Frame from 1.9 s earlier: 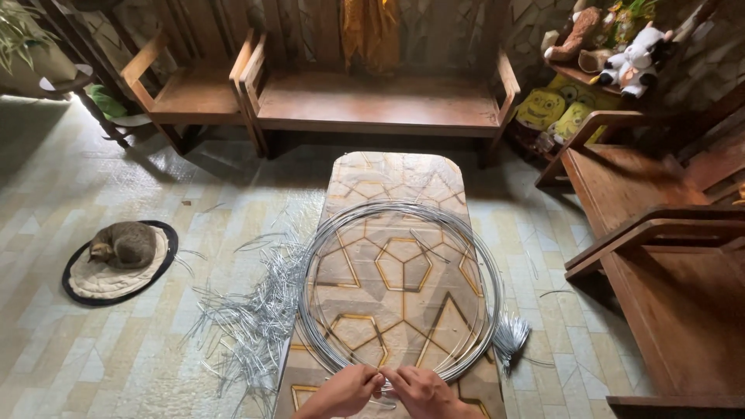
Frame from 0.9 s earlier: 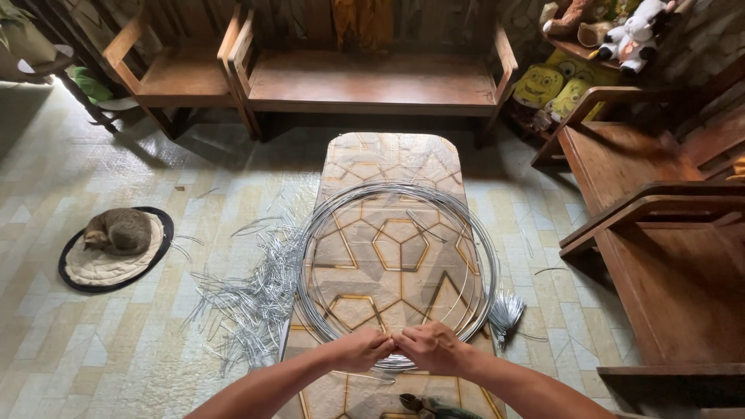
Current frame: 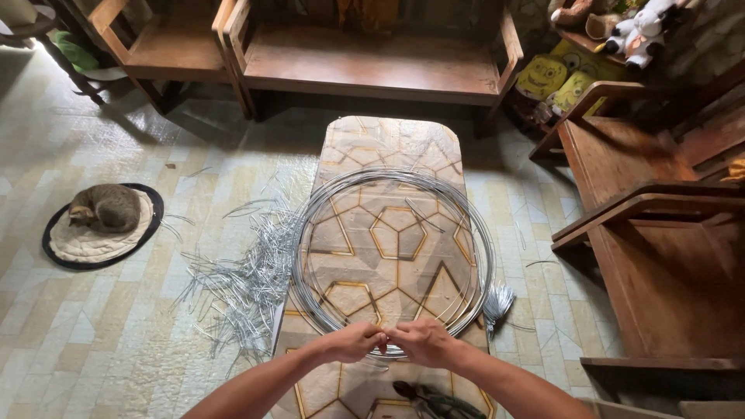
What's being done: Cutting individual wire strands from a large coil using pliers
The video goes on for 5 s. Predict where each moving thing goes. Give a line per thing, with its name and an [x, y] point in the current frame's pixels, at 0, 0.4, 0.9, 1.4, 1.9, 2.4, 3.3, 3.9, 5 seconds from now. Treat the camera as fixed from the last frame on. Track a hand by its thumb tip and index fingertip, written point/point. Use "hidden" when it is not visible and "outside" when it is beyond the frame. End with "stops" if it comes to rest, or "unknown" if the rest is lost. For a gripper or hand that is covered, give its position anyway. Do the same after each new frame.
large coil of silver wire: [390, 263] [391, 258] [392, 258] [391, 256] [392, 255] [390, 250] stops
left hand: [386, 336]/[383, 353] [387, 343]/[371, 355] [388, 332]/[378, 334] [371, 334]/[373, 340] [378, 315]/[374, 333] [382, 286]/[383, 303] [405, 301]/[408, 298] [400, 301]/[402, 301] [395, 306]/[398, 304]
right hand: [390, 339]/[387, 334] [392, 340]/[389, 341] [399, 330]/[392, 330] [393, 335]/[392, 337] [395, 324]/[390, 318] [424, 286]/[434, 267] [428, 289]/[450, 281] [418, 293]/[424, 289] [442, 286]/[472, 259]

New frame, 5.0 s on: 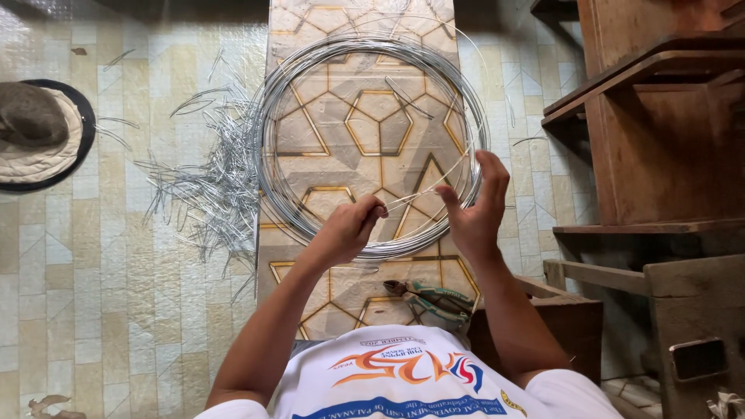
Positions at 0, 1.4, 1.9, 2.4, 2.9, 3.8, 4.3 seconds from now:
green-handled cutting pliers: [427, 297] [427, 297] [427, 297] [427, 297] [427, 297] [421, 293] [434, 273]
left hand: [381, 215]/[385, 212] [385, 220]/[386, 230] [390, 224]/[386, 233] [399, 232]/[393, 238] [405, 246]/[398, 249] [381, 234]/[379, 226] [382, 233]/[375, 231]
right hand: [436, 190]/[472, 155] [445, 189]/[446, 182] [427, 201]/[423, 192] [404, 211]/[410, 200] [412, 217]/[412, 213] [423, 313]/[434, 286] [438, 288]/[430, 288]

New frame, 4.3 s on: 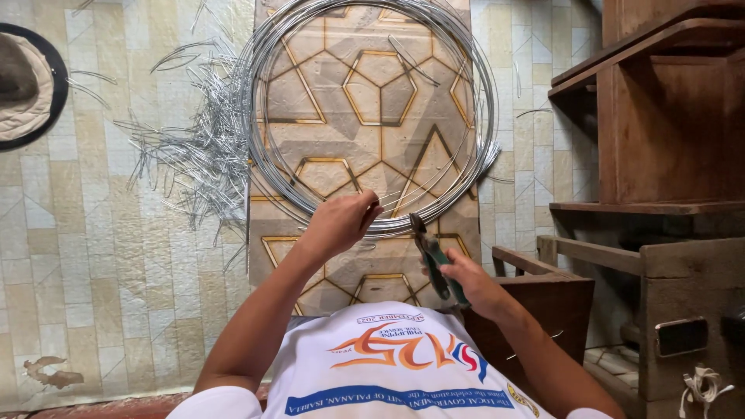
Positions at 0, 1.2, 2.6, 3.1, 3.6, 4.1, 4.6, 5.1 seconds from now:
green-handled cutting pliers: [433, 256] [423, 240] [423, 245] [422, 248] [421, 254] [415, 270] stops
straight length of silver wire: [316, 237] [316, 237] [316, 237] [316, 237] [316, 237] [316, 237] [316, 237] [333, 240]
left hand: [379, 211]/[372, 208] [379, 216]/[370, 215] [416, 231]/[423, 219] [416, 235]/[420, 226] [416, 229]/[414, 226] [399, 224]/[392, 225] [404, 241]/[402, 239] [407, 177]/[415, 161]
right hand: [435, 270]/[427, 269] [425, 247]/[421, 250] [400, 259]/[420, 253] [402, 258]/[420, 257] [414, 265]/[412, 260] [423, 284]/[418, 256] [427, 219]/[429, 216] [425, 226]/[425, 212]

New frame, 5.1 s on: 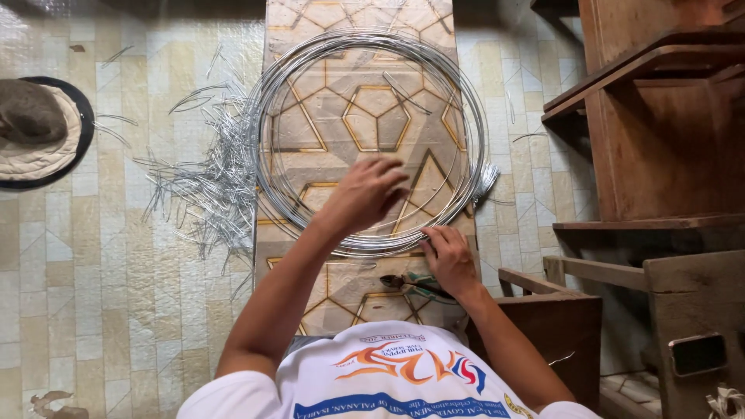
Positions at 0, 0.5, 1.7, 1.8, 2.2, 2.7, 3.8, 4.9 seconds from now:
straight length of silver wire: [332, 254] [346, 259] [359, 193] [362, 197] [368, 201] [369, 203] [329, 194] [270, 185]
left hand: [401, 196]/[408, 180] [342, 260]/[342, 252] [356, 193]/[356, 183] [362, 197]/[361, 185] [368, 202]/[369, 191] [368, 202]/[370, 192] [308, 185]/[328, 187] [240, 168]/[261, 176]
right hand: [422, 243]/[421, 229] [418, 241]/[420, 231] [389, 215]/[395, 211] [391, 211]/[397, 207] [389, 208]/[398, 208] [387, 209]/[397, 207] [358, 211]/[360, 211] [380, 221]/[375, 215]

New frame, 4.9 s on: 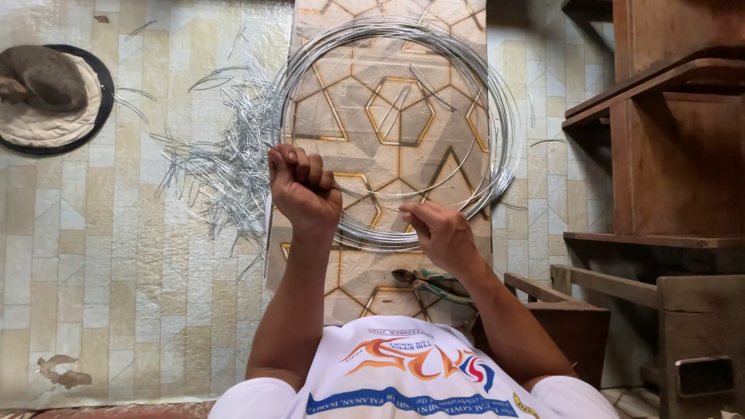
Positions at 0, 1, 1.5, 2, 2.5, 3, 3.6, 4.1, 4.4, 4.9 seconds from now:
straight length of silver wire: [300, 170] [322, 175] [326, 180] [345, 180] [355, 189] [355, 197] [355, 226] [356, 246] [356, 256] [354, 250]
left hand: [269, 151]/[289, 161] [293, 156]/[313, 169] [297, 164]/[320, 179] [324, 169]/[350, 169] [388, 204]/[391, 200] [382, 201]/[384, 198] [389, 213]/[398, 207] [333, 238]/[328, 217] [352, 273]/[351, 258] [400, 224]/[407, 223]
right hand: [402, 215]/[398, 208] [387, 207]/[376, 206] [387, 211]/[377, 207] [390, 206]/[382, 207] [398, 205]/[390, 207] [398, 204]/[392, 203] [394, 208]/[387, 209] [395, 225]/[392, 224] [395, 220]/[392, 219] [414, 217]/[421, 203]

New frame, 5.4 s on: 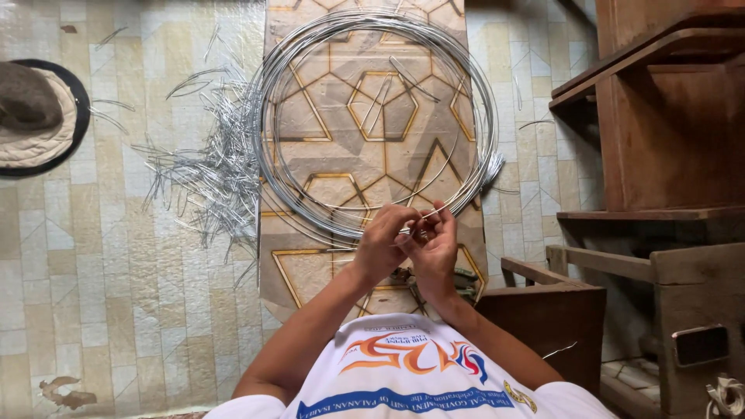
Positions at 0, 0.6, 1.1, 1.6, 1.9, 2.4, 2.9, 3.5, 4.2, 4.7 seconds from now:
left hand: [421, 228]/[423, 219] [421, 228]/[419, 219] [421, 228]/[418, 218] [438, 201]/[434, 188] [456, 200]/[451, 200] [449, 206]/[447, 207] [448, 204]/[447, 204] [446, 206]/[449, 207] [412, 210]/[415, 208] [380, 215]/[382, 212]
right hand: [400, 235]/[438, 205] [414, 222]/[439, 202] [423, 213]/[428, 211] [422, 219]/[420, 220] [431, 229]/[425, 225] [436, 225]/[425, 221] [429, 225]/[419, 220] [419, 225]/[410, 219] [417, 281]/[427, 256] [437, 283]/[438, 277]

